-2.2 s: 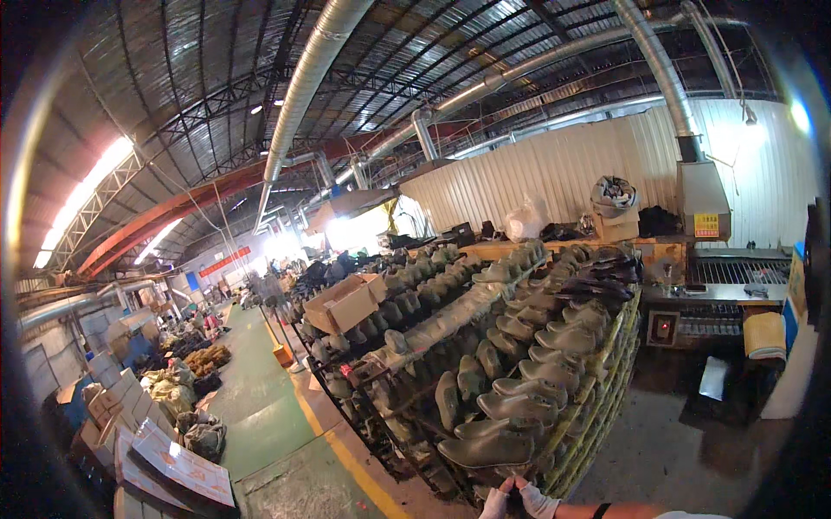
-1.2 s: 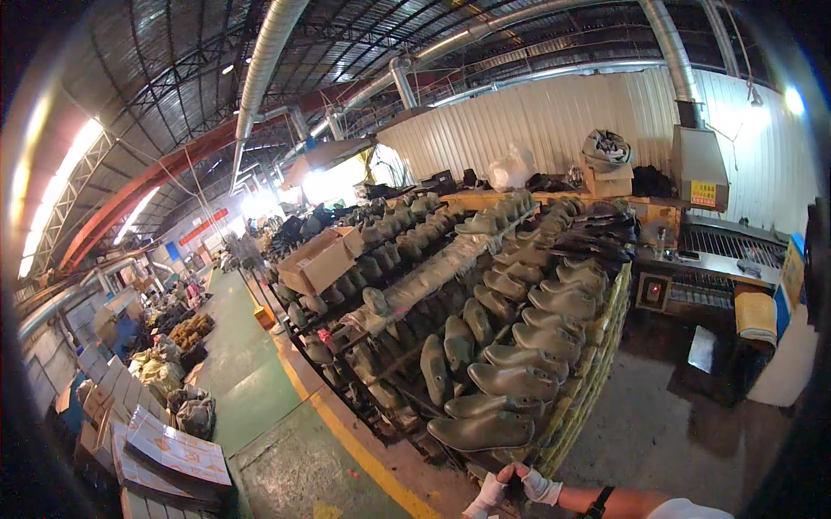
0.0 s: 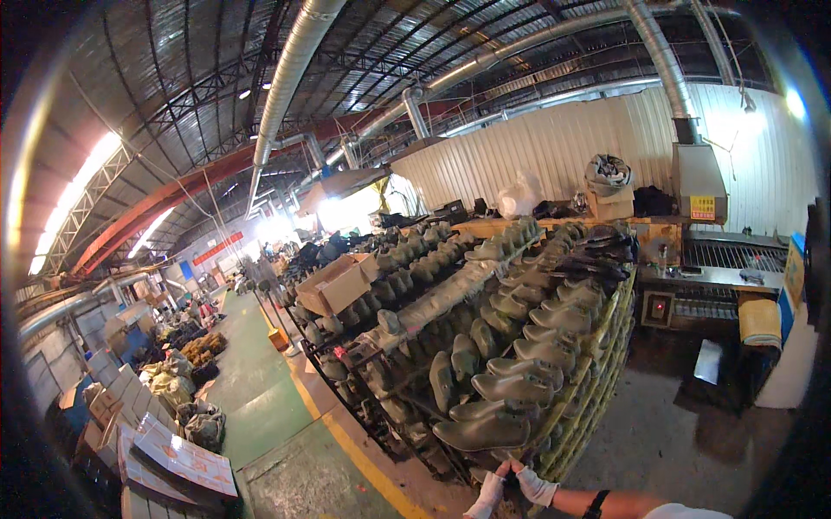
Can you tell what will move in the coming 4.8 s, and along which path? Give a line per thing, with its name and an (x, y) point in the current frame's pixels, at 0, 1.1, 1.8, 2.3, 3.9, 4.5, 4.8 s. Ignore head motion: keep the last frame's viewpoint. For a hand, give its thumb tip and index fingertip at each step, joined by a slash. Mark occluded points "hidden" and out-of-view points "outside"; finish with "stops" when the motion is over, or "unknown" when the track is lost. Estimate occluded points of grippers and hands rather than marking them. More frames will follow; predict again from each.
left hand: (506, 462)/(514, 462) (511, 474)/(520, 476) (505, 475)/(518, 476) (506, 467)/(518, 467) (512, 479)/(519, 478) (508, 474)/(519, 473) (507, 468)/(519, 469)
right hand: (512, 462)/(499, 461) (522, 481)/(506, 480) (519, 477)/(503, 482) (515, 473)/(499, 476) (521, 478)/(504, 484) (513, 473)/(503, 481) (516, 470)/(502, 476)

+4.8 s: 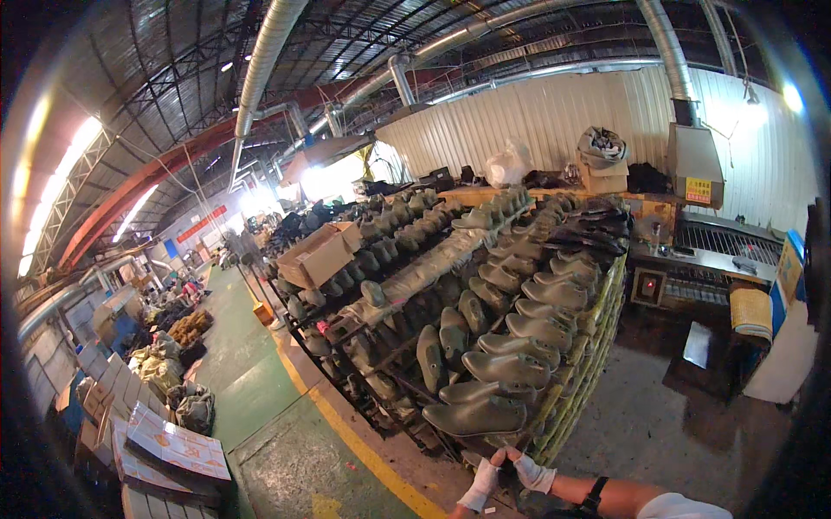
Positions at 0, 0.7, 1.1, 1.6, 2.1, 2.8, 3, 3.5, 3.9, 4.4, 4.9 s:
left hand: (499, 451)/(511, 450) (497, 450)/(506, 446) (500, 454)/(511, 456) (507, 459)/(514, 459) (507, 463)/(518, 469) (501, 452)/(511, 453) (501, 449)/(510, 446) (497, 447)/(506, 445) (500, 452)/(510, 449) (503, 457)/(513, 461) (503, 461)/(512, 459)
right hand: (508, 452)/(494, 458) (507, 454)/(494, 453) (509, 455)/(494, 463) (507, 470)/(498, 470) (503, 476)/(496, 482) (509, 455)/(494, 457) (508, 450)/(494, 449) (505, 453)/(496, 441) (509, 456)/(496, 453) (510, 462)/(495, 466) (511, 463)/(495, 468)

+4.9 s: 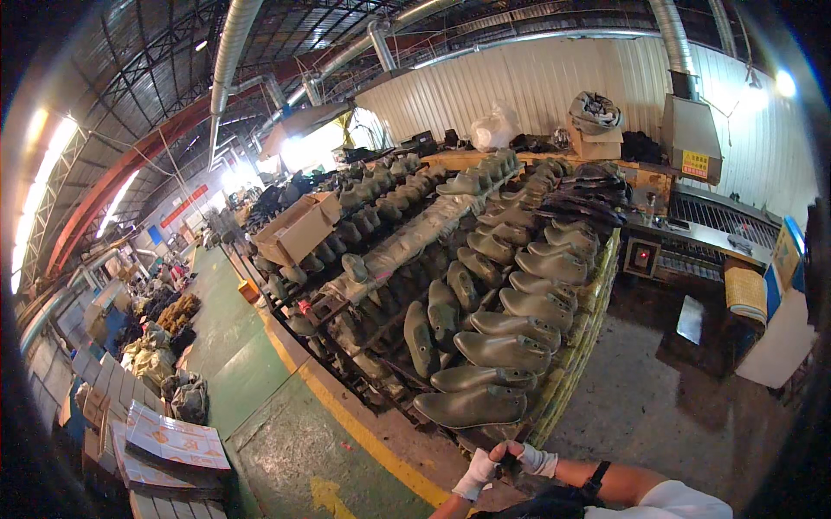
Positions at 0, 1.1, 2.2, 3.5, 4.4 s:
left hand: (501, 446)/(509, 442) (496, 432)/(506, 427) (496, 438)/(507, 439) (500, 445)/(510, 447) (489, 429)/(499, 428)
right hand: (509, 447)/(492, 452) (504, 429)/(489, 431) (507, 442)/(490, 443) (505, 449)/(489, 449) (499, 429)/(483, 428)

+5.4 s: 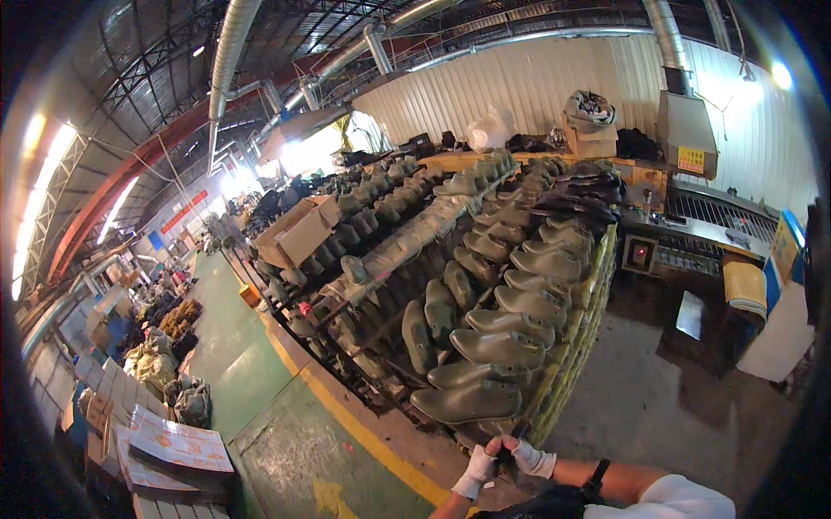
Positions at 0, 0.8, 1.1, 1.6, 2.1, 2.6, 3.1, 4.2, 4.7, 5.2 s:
right hand: (506, 444)/(490, 446) (502, 447)/(490, 449) (506, 443)/(490, 447) (503, 434)/(489, 426) (504, 428)/(488, 428) (507, 437)/(494, 439) (507, 443)/(491, 442) (504, 441)/(487, 433) (501, 431)/(491, 420) (505, 434)/(491, 427)

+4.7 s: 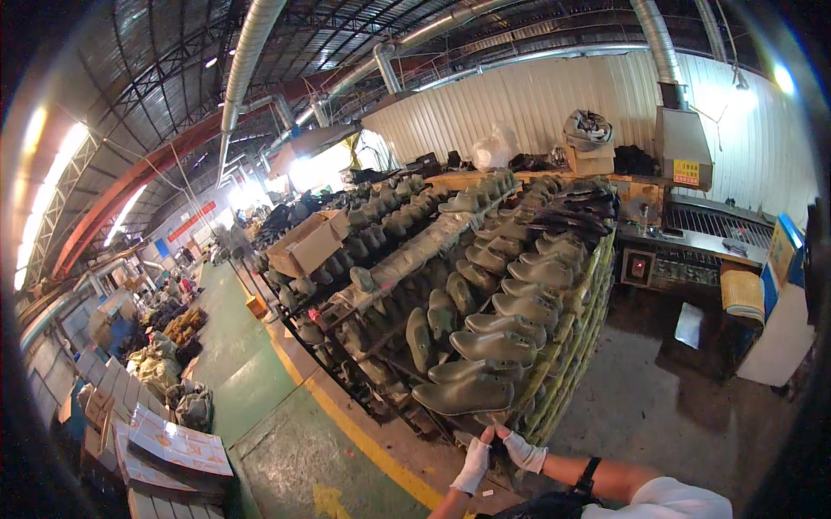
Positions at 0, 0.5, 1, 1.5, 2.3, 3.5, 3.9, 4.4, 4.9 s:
right hand: (497, 432)/(487, 423) (500, 434)/(487, 429) (502, 440)/(488, 437) (501, 441)/(487, 448) (502, 439)/(487, 437) (499, 435)/(485, 436) (500, 441)/(485, 442) (501, 442)/(486, 445) (501, 440)/(486, 438)

